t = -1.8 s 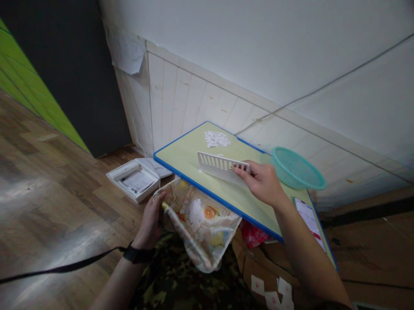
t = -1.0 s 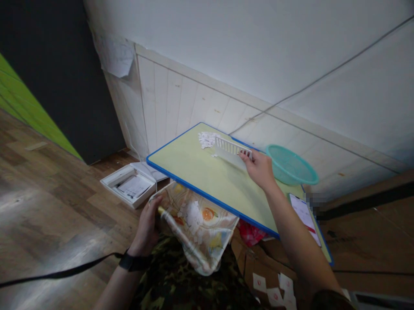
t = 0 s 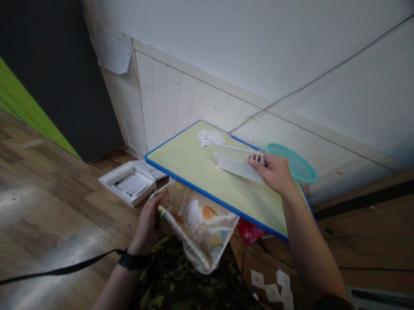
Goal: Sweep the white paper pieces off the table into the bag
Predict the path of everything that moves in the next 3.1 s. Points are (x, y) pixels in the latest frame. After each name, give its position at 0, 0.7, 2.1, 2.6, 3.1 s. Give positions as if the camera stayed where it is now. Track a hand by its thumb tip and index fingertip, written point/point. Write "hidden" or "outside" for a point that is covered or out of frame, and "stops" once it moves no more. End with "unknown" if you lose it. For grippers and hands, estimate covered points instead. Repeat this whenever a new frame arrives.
white slotted plastic scraper: (241, 163) (245, 181) (264, 188) stops
small white paper piece: (217, 167) (216, 183) (229, 186) (227, 190) (226, 191)
right hand: (250, 160)/(256, 168) (258, 181)/(257, 185) (279, 192)/(276, 192) stops

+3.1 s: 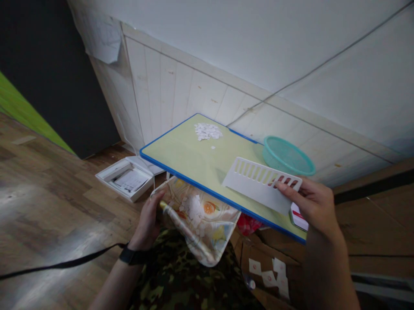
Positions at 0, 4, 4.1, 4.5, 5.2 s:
white slotted plastic scraper: (261, 183) (218, 161) (222, 162) (246, 160) (239, 176)
right hand: (277, 185)/(274, 186) (227, 177)/(220, 167) (232, 176)/(225, 166) (253, 166)/(250, 163) (252, 184)/(241, 178)

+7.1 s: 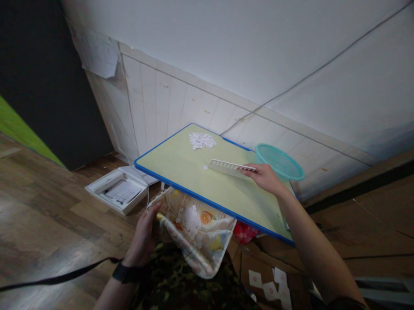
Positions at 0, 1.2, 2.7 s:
white slotted plastic scraper: (232, 169) (244, 186) (220, 175)
small white paper piece: (206, 167) (205, 194) hidden
right hand: (241, 171)/(237, 170) (255, 191)/(250, 190) (231, 183)/(224, 179)

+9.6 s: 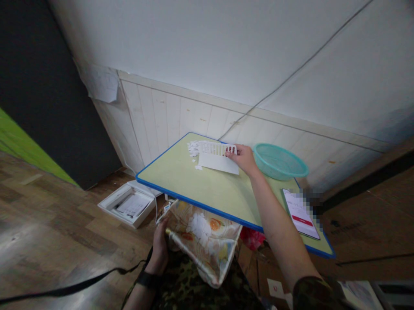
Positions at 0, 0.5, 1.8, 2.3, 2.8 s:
small white paper piece: (199, 167) (199, 170) (196, 172) stops

